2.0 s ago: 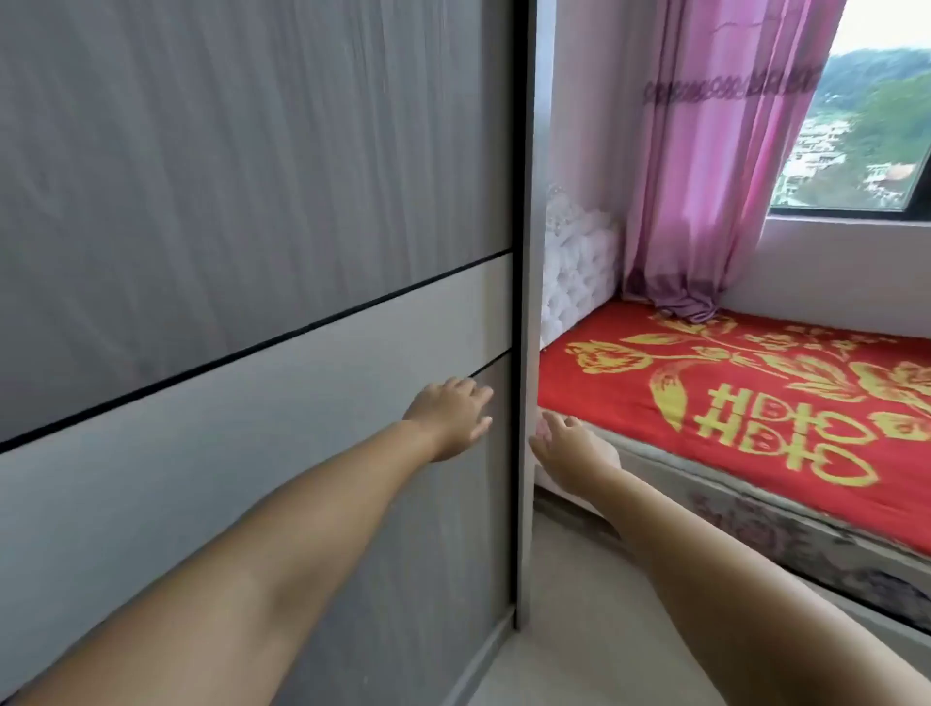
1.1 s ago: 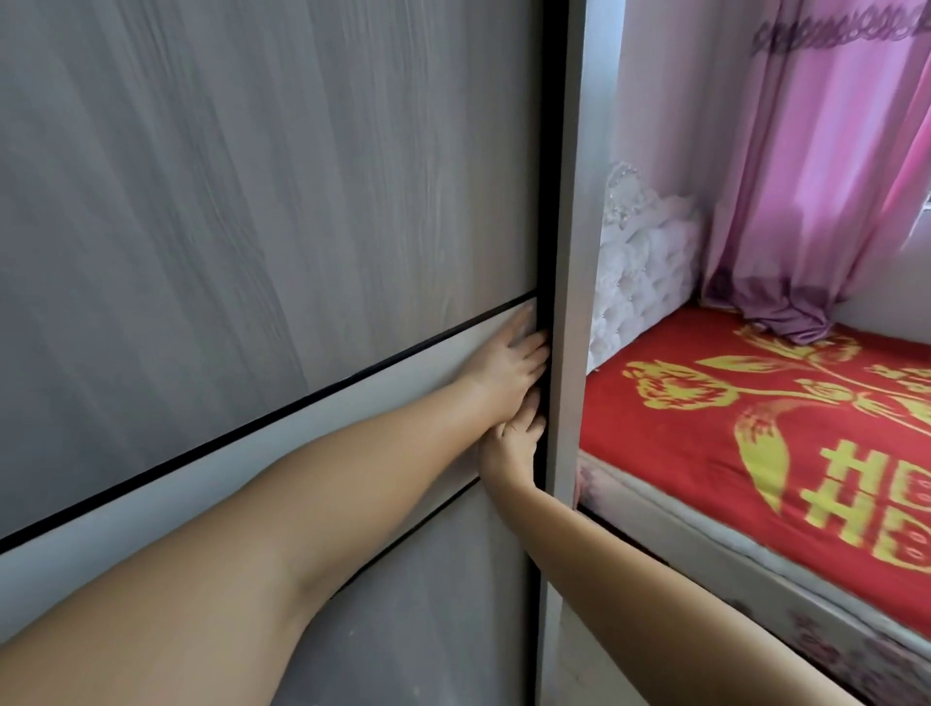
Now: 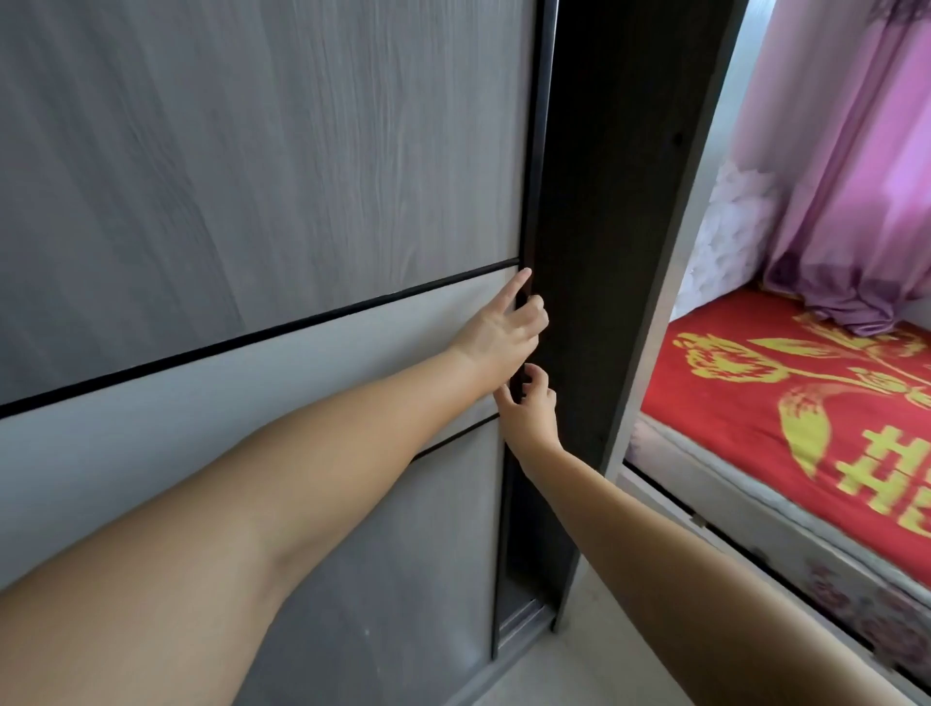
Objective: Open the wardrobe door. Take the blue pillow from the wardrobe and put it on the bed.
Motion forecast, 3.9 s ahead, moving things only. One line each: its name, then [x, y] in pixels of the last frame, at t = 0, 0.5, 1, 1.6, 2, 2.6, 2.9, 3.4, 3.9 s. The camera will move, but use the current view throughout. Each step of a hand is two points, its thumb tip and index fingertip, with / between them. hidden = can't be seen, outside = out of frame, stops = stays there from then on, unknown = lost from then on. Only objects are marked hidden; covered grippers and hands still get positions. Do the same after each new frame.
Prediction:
gray sliding wardrobe door: [269, 349] outside outside outside outside outside outside hidden hidden
left hand: [488, 353]/[519, 322] [346, 400]/[350, 393] [40, 543]/[42, 570] outside [161, 560]/[154, 555] [401, 542]/[390, 520] [374, 521]/[365, 499] [345, 501]/[337, 476] [341, 537]/[331, 525]
right hand: [496, 374]/[524, 361] [348, 469]/[361, 463] [112, 592]/[155, 588] outside [239, 567]/[267, 563] [473, 519]/[462, 480] [430, 499]/[422, 470] [397, 479]/[391, 458] [398, 506]/[397, 483]

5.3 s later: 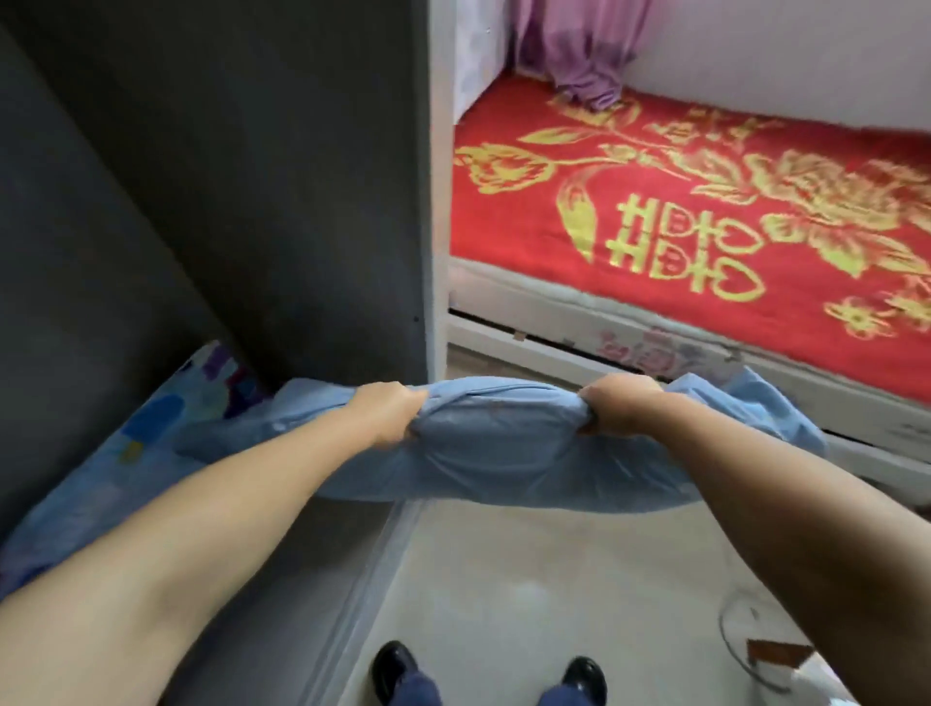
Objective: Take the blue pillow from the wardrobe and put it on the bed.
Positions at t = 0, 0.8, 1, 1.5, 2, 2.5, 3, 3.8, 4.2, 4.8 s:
blue pillow with butterfly: [502, 444] [815, 359] [799, 299] [779, 203] [732, 139] [730, 101] [762, 38] [671, 16] [705, 6] outside
left hand: [417, 433]/[417, 405] [747, 305]/[741, 280] [739, 249]/[737, 224] [723, 170]/[718, 146] [686, 116]/[680, 96] [689, 78]/[680, 66] [725, 24]/[714, 16] [629, 11]/[622, 2] outside outside
right hand: [574, 426]/[582, 416] outside [911, 272]/[902, 275] [866, 168]/[857, 172] [794, 114]/[792, 115] [771, 75]/[775, 69] [791, 26]/[789, 26] [699, 7]/[699, 4] outside outside

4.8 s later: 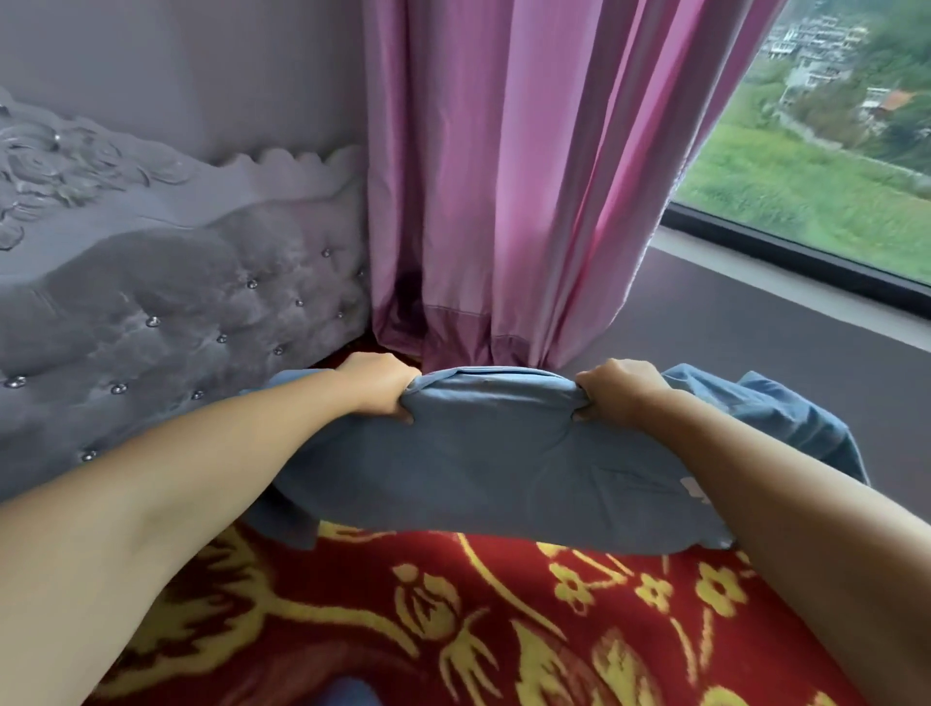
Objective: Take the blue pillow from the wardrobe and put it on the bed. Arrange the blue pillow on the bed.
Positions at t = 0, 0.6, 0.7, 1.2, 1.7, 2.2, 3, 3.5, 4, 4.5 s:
blue pillow with butterfly: [509, 459] [374, 346] [379, 338] [370, 357] [370, 362] [360, 376] [388, 352] [375, 365] stops
left hand: [413, 421]/[409, 394] [310, 360]/[309, 345] [316, 350]/[313, 341] [311, 356]/[286, 339] [278, 415]/[231, 425] [262, 436]/[228, 466] [307, 402]/[275, 414] [337, 263]/[323, 257] [215, 256]/[200, 236] [348, 222]/[341, 199]
right hand: [570, 411]/[585, 394] [425, 327]/[431, 318] [426, 314]/[433, 304] [387, 328]/[373, 313] [427, 328]/[436, 305] [424, 299]/[429, 305] [434, 304]/[440, 291] [376, 250]/[373, 244] [310, 238]/[308, 221] [391, 205]/[403, 180]

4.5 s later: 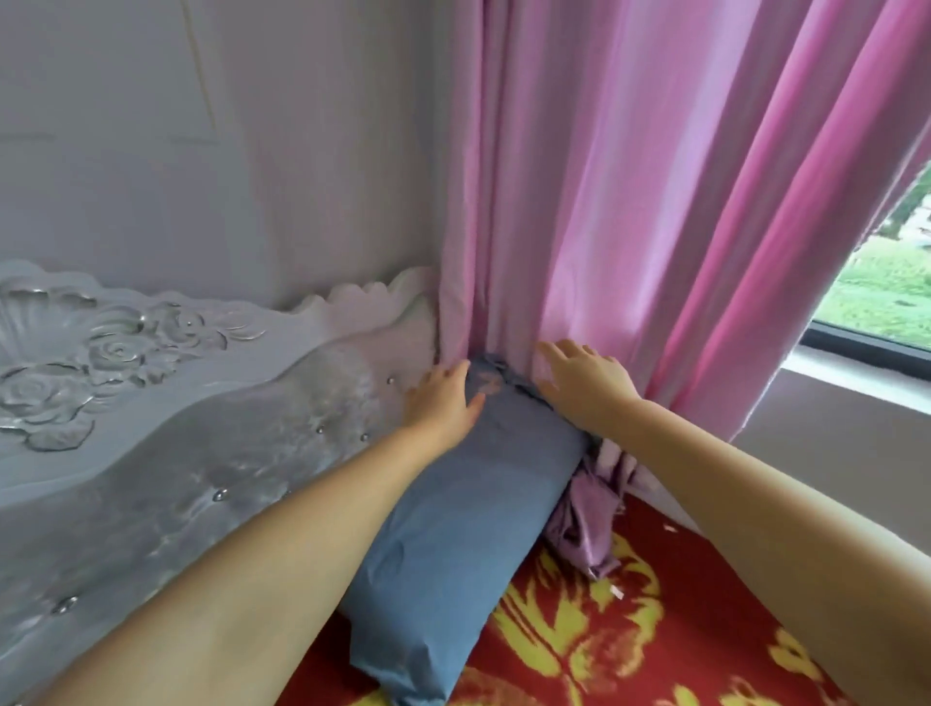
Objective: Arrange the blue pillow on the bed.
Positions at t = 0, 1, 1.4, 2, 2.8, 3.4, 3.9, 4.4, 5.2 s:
left hand: [479, 391]/[461, 360] [441, 526]/[421, 487] [587, 569]/[575, 516] outside/[853, 631] outside outside outside unknown
right hand: [536, 375]/[538, 340] [521, 532]/[507, 489] [647, 592]/[656, 540] outside outside outside outside unknown

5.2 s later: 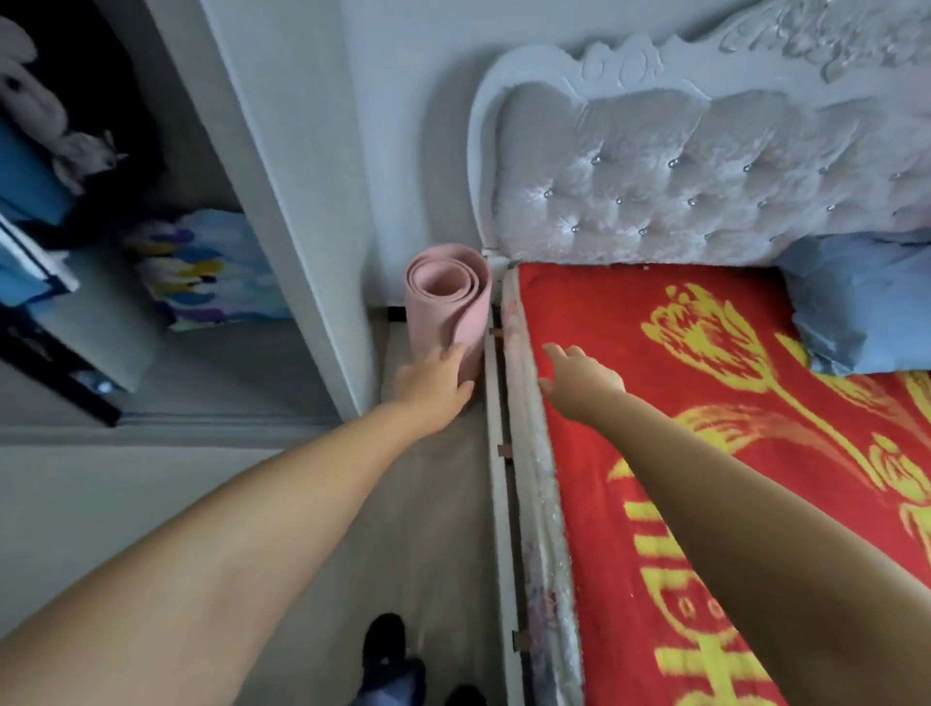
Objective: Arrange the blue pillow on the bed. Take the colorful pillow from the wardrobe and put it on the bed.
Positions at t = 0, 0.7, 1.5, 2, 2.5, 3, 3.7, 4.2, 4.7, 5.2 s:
colorful feather-print pillow: [211, 269] [211, 269] [211, 269] [211, 269] [245, 256] [239, 273] [210, 278] [176, 343] [247, 503] [524, 367]
left hand: [468, 378]/[458, 344] outside [97, 244]/[95, 229] [173, 251]/[186, 239] [191, 252]/[195, 224] [197, 245]/[197, 249] [187, 221]/[192, 228] [161, 274]/[178, 283] [255, 409]/[271, 411] [510, 334]/[512, 327]
right hand: [544, 375]/[545, 347] [140, 329]/[157, 300] [172, 245]/[179, 233] [225, 260]/[235, 246] [258, 250]/[265, 220] [253, 272]/[265, 263] [213, 283]/[237, 290] [215, 372]/[232, 371] [325, 550]/[349, 537] [664, 392]/[664, 394]

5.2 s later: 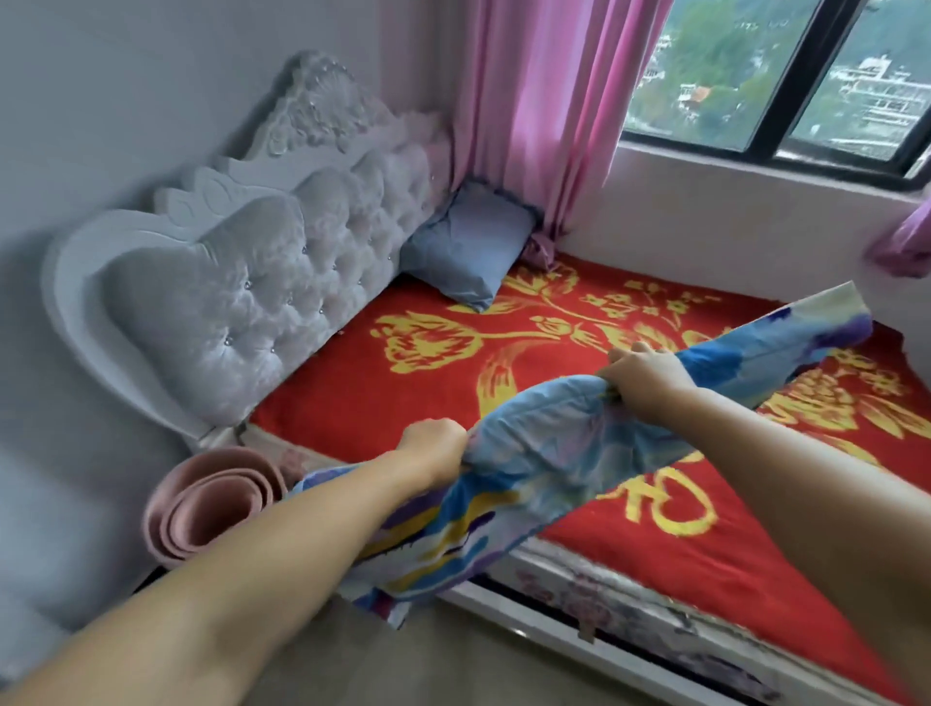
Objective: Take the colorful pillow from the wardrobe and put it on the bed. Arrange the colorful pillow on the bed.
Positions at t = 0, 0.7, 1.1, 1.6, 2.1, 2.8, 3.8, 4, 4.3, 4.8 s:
colorful feather-print pillow: [538, 459] [459, 331] [411, 352] [396, 382] [400, 352] [394, 352] [402, 356] stops
left hand: [470, 456]/[453, 452] [422, 315]/[408, 319] [369, 331]/[359, 333] [363, 345]/[351, 341] [374, 309]/[360, 311] [354, 321]/[343, 315] [418, 232]/[419, 232] [427, 213]/[429, 212] [433, 219]/[430, 216] [356, 245]/[350, 239]
right hand: [612, 383]/[601, 385] [485, 254]/[485, 256] [426, 282]/[417, 279] [427, 369]/[442, 356] [453, 339]/[473, 339] [434, 360]/[459, 363] [457, 254]/[462, 250] [472, 240]/[479, 237] [488, 236]/[489, 229] [442, 251]/[433, 236]

